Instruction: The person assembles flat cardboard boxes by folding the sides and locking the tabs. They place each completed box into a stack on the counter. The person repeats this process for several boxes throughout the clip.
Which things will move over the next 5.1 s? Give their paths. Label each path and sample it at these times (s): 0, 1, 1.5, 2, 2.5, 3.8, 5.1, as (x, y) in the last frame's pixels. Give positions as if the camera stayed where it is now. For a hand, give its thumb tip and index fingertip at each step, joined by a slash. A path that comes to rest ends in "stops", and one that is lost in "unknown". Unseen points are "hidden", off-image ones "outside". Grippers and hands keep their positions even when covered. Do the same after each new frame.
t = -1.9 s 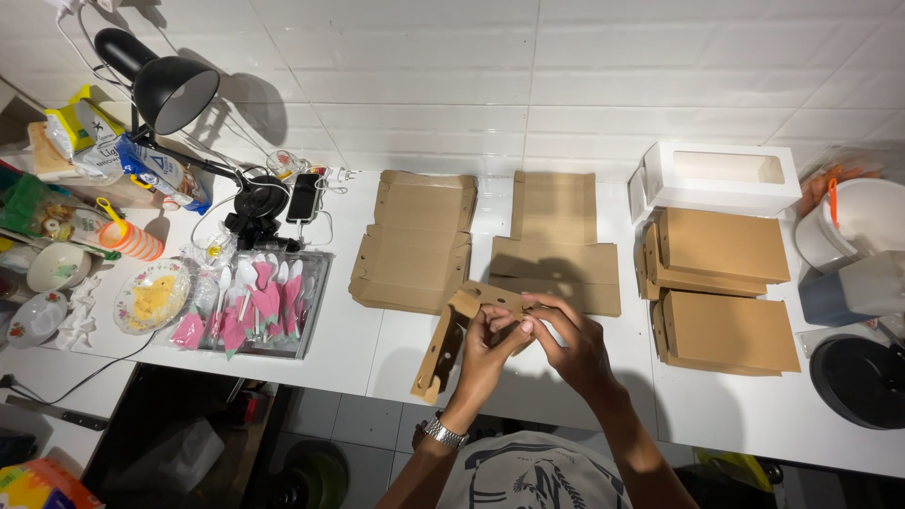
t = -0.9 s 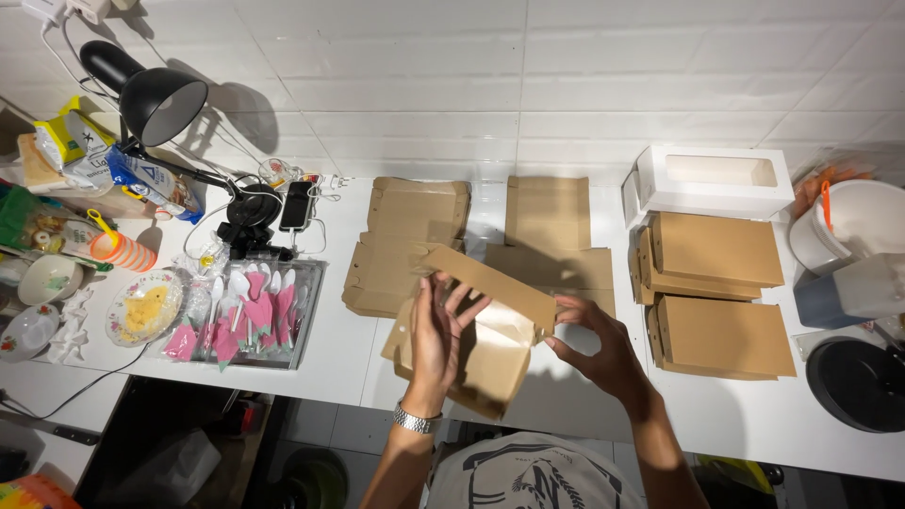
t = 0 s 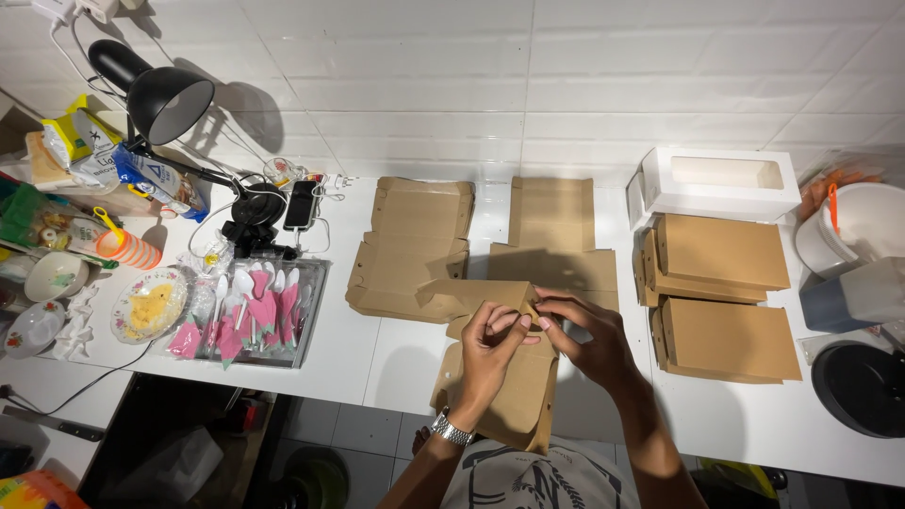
brown cardboard box: (498, 353) (504, 344) (504, 344) (518, 369) (482, 329) (514, 324) (532, 278)
left hand: (525, 320)/(518, 319) (495, 311)/(489, 288) (520, 324)/(514, 322) (456, 296)/(456, 304) (480, 318)/(488, 304) (424, 273)/(415, 247) (490, 256)/(489, 260)
right hand: (542, 317)/(538, 310) (532, 326)/(532, 312) (527, 317)/(525, 321) (583, 322)/(547, 302) (559, 320)/(561, 318) (594, 340)/(588, 343) (526, 252)/(521, 259)

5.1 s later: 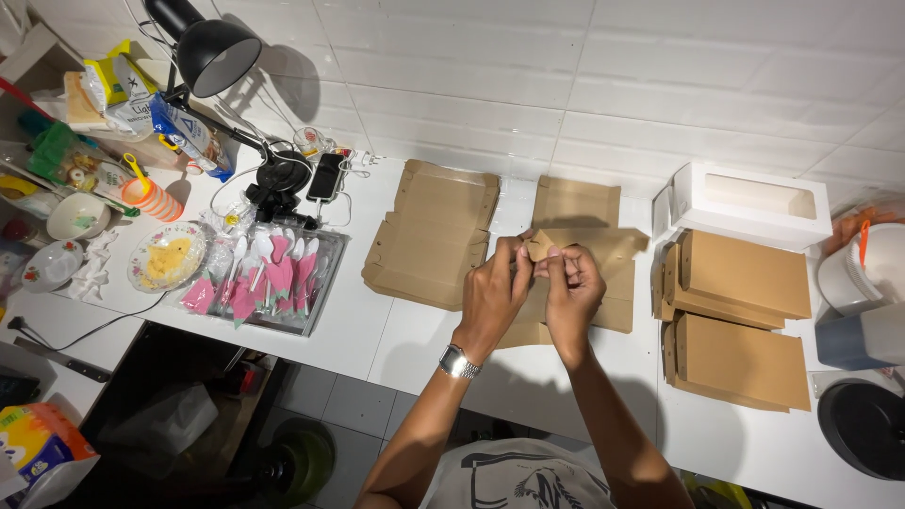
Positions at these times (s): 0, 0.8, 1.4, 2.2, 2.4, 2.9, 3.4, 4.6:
brown cardboard box: (563, 276) (463, 304) (421, 259) (449, 225) (455, 225) (443, 219) (423, 213) (423, 213)
left hand: (524, 249)/(522, 253) (409, 277)/(413, 261) (384, 181)/(387, 188) (398, 222)/(391, 221) (387, 218)/(384, 221) (383, 219)/(386, 222) (398, 239)/(401, 218) (433, 190)/(429, 164)
right hand: (556, 251)/(550, 257) (553, 252)/(531, 269) (476, 256)/(475, 271) (492, 229)/(498, 211) (512, 240)/(518, 222) (489, 224)/(496, 207) (419, 249)/(430, 225) (436, 186)/(461, 168)

